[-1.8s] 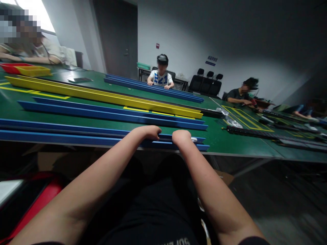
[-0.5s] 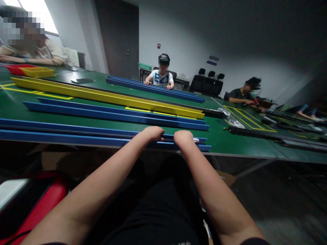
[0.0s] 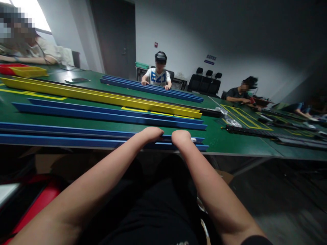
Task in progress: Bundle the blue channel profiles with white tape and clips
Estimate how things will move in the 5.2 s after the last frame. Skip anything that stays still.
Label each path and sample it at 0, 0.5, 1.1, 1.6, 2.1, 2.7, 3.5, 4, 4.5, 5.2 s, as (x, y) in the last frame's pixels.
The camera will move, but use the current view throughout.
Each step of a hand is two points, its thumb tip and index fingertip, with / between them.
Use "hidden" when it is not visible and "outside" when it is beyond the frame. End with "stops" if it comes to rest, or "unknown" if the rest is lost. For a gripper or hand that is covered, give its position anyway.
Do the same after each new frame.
long blue channel profile: (104, 139) (110, 139) (113, 140) (108, 138) (95, 138) (94, 138) (91, 138) (95, 138) (87, 137) (83, 137)
white tape roll: (193, 140) (193, 140) (193, 140) (185, 139) (176, 137) (183, 138) (193, 139) stops
left hand: (164, 141)/(160, 138) (163, 140)/(160, 139) (164, 140)/(160, 139) (157, 139)/(153, 138) (146, 138)/(143, 136) (153, 139)/(151, 137) (152, 138)/(151, 136) (156, 139)/(154, 137) (167, 140)/(164, 138) (167, 140)/(165, 137)
right hand: (174, 140)/(175, 138) (174, 140)/(175, 138) (175, 140)/(175, 138) (168, 138)/(168, 136) (157, 138)/(158, 136) (158, 137)/(161, 136) (176, 138)/(175, 137) (175, 138)/(175, 137) (173, 138)/(175, 137) (173, 137)/(175, 137)

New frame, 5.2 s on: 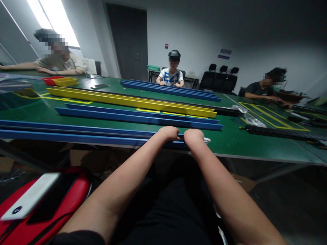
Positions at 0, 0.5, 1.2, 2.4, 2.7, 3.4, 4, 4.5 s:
long blue channel profile: (105, 135) (104, 135) (105, 135) (114, 136) (108, 135) stops
white tape roll: (206, 140) (206, 140) (206, 139) hidden hidden (195, 138) (200, 135) (199, 133)
left hand: (180, 140)/(177, 137) (181, 140)/(176, 137) (180, 140)/(176, 137) (176, 139)/(173, 136) (164, 137)/(161, 136) (171, 138)/(170, 135) stops
right hand: (186, 137)/(188, 137) (186, 138)/(188, 137) (187, 137)/(188, 137) (192, 137)/(196, 137) (181, 136)/(185, 135) (191, 138)/(192, 136) (190, 139)/(190, 135) (190, 139)/(189, 135)

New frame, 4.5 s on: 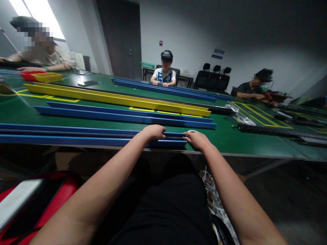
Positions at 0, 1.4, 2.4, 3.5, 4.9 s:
long blue channel profile: (95, 136) (95, 136) (100, 136) (91, 135) (68, 132)
left hand: (166, 138)/(163, 136) (166, 138)/(164, 135) (183, 139)/(178, 136) (163, 134)/(157, 135) (154, 132)/(148, 134)
right hand: (184, 138)/(184, 134) (186, 133)/(186, 132) (188, 136)/(182, 134) (175, 132)/(177, 136) (166, 133)/(171, 135)

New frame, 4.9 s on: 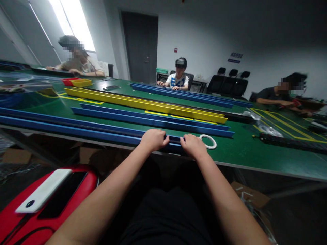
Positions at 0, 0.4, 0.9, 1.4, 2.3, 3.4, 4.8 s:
long blue channel profile: (97, 131) (99, 132) (98, 132) (100, 132) (98, 132) (97, 132) (110, 134)
left hand: (170, 137)/(163, 138) (170, 137)/(163, 138) (150, 132)/(147, 134) (148, 133)/(147, 133) (147, 134)/(147, 132) (147, 134)/(147, 132) (156, 136)/(152, 135)

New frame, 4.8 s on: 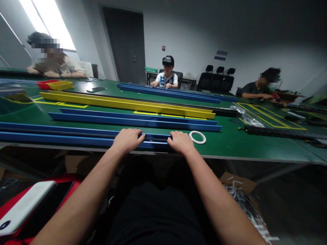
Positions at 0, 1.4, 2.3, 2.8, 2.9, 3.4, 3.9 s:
white tape roll: (197, 137) (197, 137) (195, 136) (193, 133) (190, 131) (196, 135) (200, 137)
right hand: (169, 138)/(172, 136) (169, 136)/(173, 139) (194, 141)/(194, 141) (195, 135)/(194, 135) (192, 133)/(191, 134) (194, 136)/(194, 135) (164, 150)/(169, 137)

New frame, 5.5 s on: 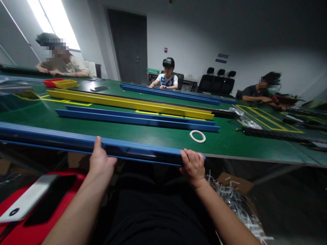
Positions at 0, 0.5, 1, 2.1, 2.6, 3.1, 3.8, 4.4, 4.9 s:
long blue channel profile: (102, 146) (88, 139) (83, 119) (244, 17) (253, 134) (227, 144) (189, 150) (171, 148) (164, 144)
right hand: (181, 164)/(181, 151) (171, 170)/(174, 156) (165, 173)/(168, 157) (222, 105)/(248, 68) unknown

